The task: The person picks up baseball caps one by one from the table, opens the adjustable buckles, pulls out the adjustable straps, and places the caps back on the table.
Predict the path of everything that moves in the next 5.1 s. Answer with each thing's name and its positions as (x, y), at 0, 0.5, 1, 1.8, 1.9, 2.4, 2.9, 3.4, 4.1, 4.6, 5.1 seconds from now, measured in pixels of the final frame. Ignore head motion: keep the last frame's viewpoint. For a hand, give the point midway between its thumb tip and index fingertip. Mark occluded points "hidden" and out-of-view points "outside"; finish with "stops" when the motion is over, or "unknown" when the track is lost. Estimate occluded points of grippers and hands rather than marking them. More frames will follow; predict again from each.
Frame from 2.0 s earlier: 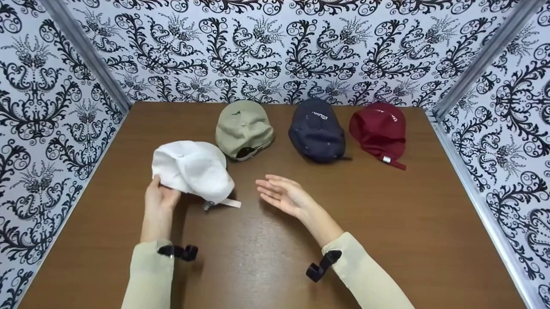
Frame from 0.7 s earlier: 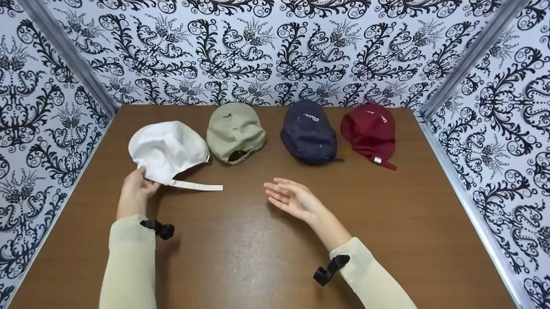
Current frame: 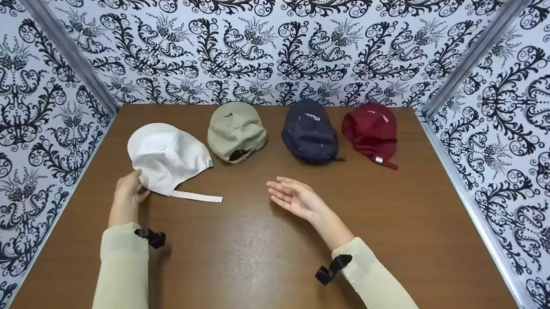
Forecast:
khaki baseball cap: (236, 131) (236, 131) (236, 131) (236, 131) (236, 131) (236, 131) (236, 131) (237, 130) (238, 135) (241, 141) (246, 145)
left hand: (143, 172) (133, 153) (143, 133) (214, 158) (220, 160) (244, 159) (225, 148) (230, 150) (232, 154) (237, 158) (243, 157)
right hand: (281, 183) (282, 182) (281, 176) (269, 164) (268, 163) (267, 164) (269, 157) (271, 148) stops

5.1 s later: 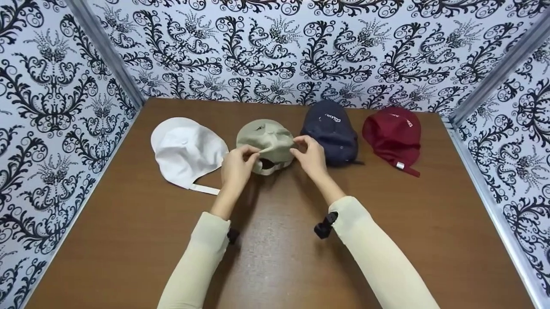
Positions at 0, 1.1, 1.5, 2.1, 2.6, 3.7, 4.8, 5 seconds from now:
khaki baseball cap: (266, 143) (280, 145) (286, 145) (297, 143) (303, 145) stops
left hand: (262, 155) (266, 144) (270, 137) (277, 132) stops
right hand: (294, 148) (305, 142) (312, 138) (323, 133) (333, 142) (336, 174) (324, 171) (322, 169)

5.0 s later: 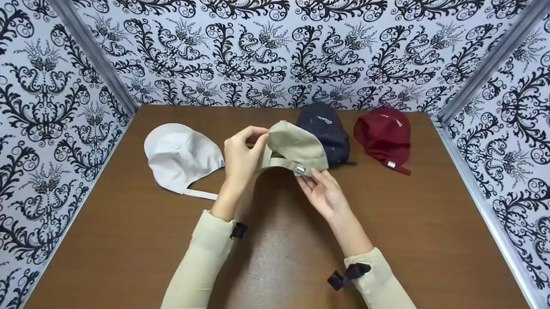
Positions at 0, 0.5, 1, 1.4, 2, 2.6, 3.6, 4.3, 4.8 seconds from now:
khaki baseball cap: (293, 147) (291, 145) (292, 144) (284, 144) (283, 143) (283, 144) (280, 150) (282, 149) (285, 145)
left hand: (271, 134) (267, 134) (285, 145) (303, 164) (305, 169) (302, 168) (293, 170) (290, 166) (294, 173)

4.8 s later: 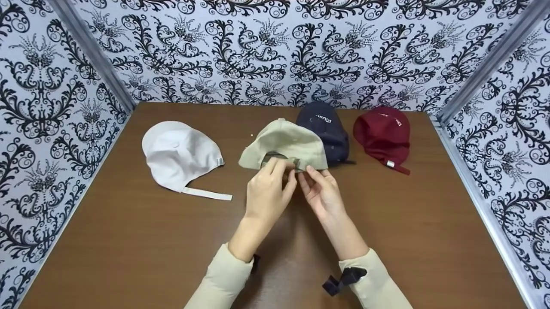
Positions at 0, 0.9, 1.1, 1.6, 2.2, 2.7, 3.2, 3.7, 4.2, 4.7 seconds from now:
left hand: (293, 172) (284, 158) (282, 158) (283, 158) (285, 161) (286, 161) (285, 163) (284, 162) (281, 161) (277, 160)
right hand: (310, 167) (321, 161) (319, 163) (315, 165) (310, 165) stops

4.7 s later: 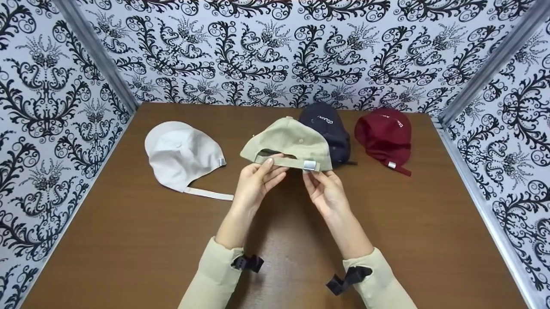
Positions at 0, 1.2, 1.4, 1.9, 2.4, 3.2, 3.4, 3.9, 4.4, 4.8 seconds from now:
left hand: (279, 160) (269, 157) (268, 158) (266, 157) (266, 158) (266, 161) (262, 158) (251, 157) (245, 161) (243, 163)

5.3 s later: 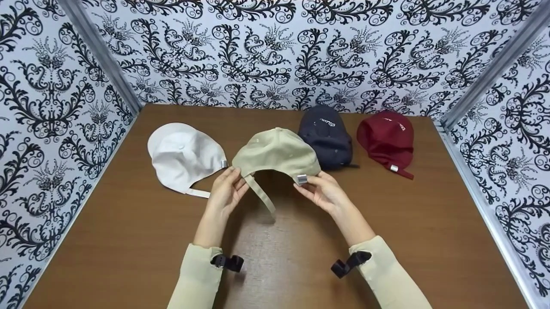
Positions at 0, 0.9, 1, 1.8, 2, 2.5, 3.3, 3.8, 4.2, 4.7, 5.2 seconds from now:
khaki baseball cap: (278, 152) (270, 146) (269, 144) (264, 136) stops
left hand: (242, 169) (238, 166) (239, 162) (236, 153) (235, 152) (244, 152) unknown
right hand: (307, 176) (299, 167) (297, 165) (298, 159) (298, 158) (302, 158) (309, 159) (312, 155) (314, 149) (320, 144) (331, 137)

